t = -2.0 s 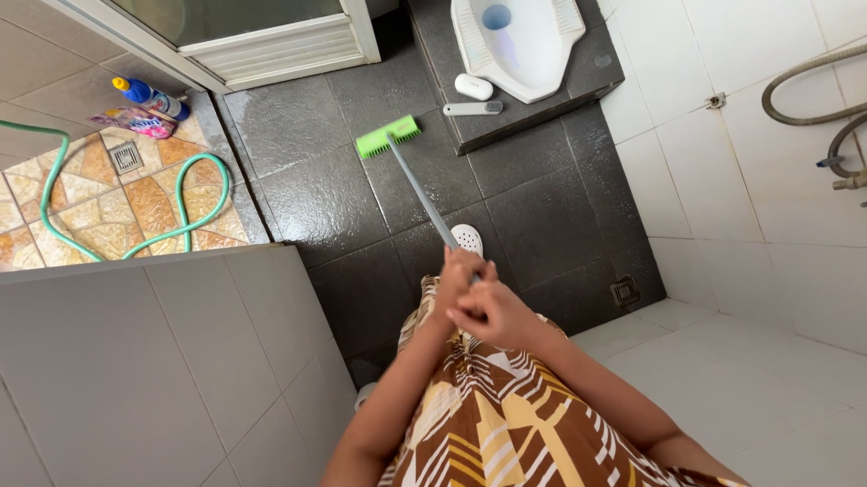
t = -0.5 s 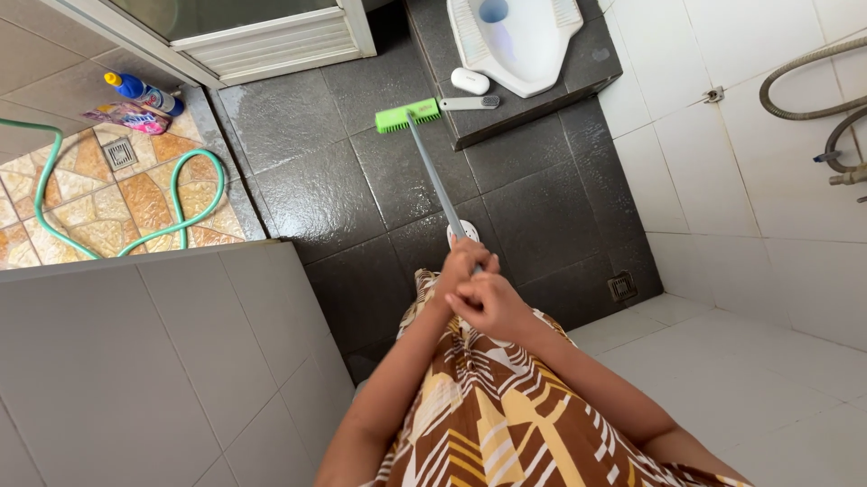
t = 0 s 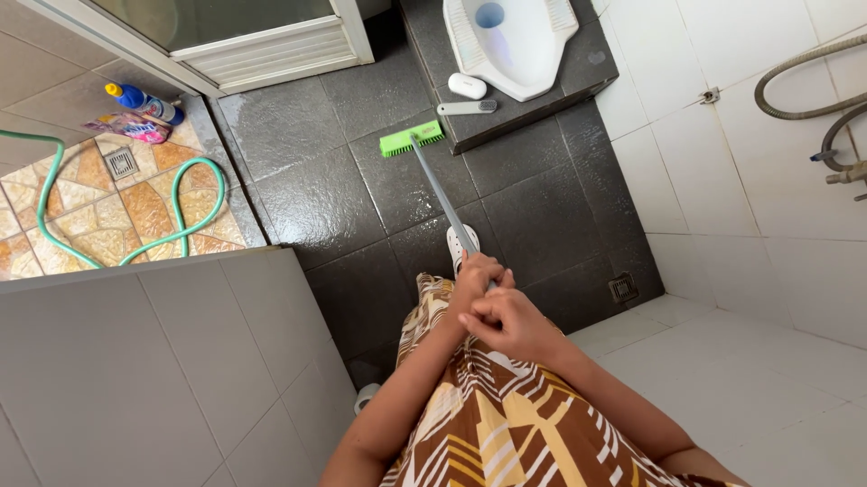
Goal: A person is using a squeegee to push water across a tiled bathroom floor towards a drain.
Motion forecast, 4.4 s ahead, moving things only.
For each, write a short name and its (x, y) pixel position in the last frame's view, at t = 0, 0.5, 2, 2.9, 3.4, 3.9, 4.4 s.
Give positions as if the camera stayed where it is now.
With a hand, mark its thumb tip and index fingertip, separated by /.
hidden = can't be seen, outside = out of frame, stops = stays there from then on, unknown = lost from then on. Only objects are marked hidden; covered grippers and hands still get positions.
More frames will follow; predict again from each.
green floor brush with long grey handle: (438, 191) (434, 184) (403, 166) (370, 151) (368, 153) (383, 166) (385, 161)
left hand: (512, 276)/(497, 294) (511, 266)/(498, 284) (496, 232)/(489, 253) (468, 204)/(461, 223) (472, 192)/(472, 209) (496, 205)/(496, 224) (496, 205)/(494, 224)
right hand: (466, 315)/(494, 331) (465, 309)/(492, 322) (457, 291)/(478, 295) (435, 262)/(456, 262) (448, 255)/(464, 252) (476, 275)/(494, 271) (472, 272)/(491, 269)

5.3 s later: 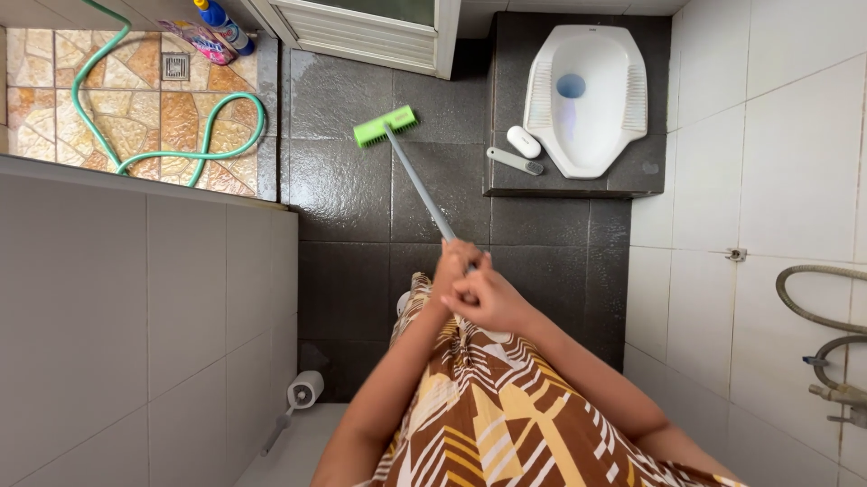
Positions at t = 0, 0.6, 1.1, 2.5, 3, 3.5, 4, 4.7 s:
green floor brush with long grey handle: (415, 179) (426, 194) (428, 194) (419, 171) (377, 124) (331, 102) (307, 106) (259, 78)
left hand: (491, 256)/(483, 273) (499, 269)/(488, 285) (502, 267)/(491, 284) (497, 247)/(484, 266) (454, 196)/(446, 214) (415, 174)/(407, 192) (394, 176)/(388, 199) (342, 155)/(340, 175)
right hand: (445, 307)/(464, 314) (456, 327)/(473, 333) (458, 313)/(477, 327) (449, 289)/(471, 301) (404, 232)/(419, 243) (367, 212)/(383, 222) (339, 224)/(358, 231) (282, 199)/(303, 205)

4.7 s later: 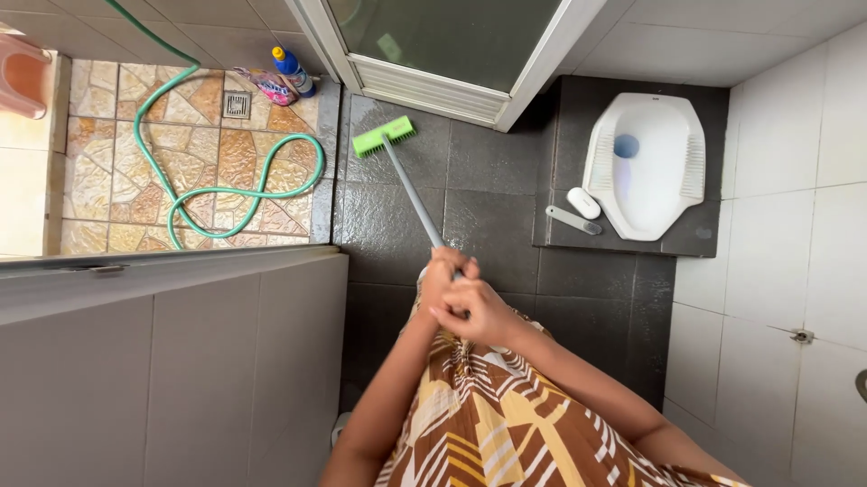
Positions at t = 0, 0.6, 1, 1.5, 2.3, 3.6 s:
green floor brush with long grey handle: (409, 188) (384, 188) (382, 182) (378, 178) (381, 195) (412, 202)
left hand: (477, 260)/(469, 277) (458, 263)/(450, 282) (453, 258)/(448, 274) (448, 251)/(443, 268) (464, 262)/(456, 283) (491, 279)/(486, 296)
right hand: (433, 313)/(452, 319) (412, 316)/(434, 322) (406, 311)/(426, 318) (405, 306)/(424, 312) (419, 315)/(439, 323) (453, 332)/(471, 337)

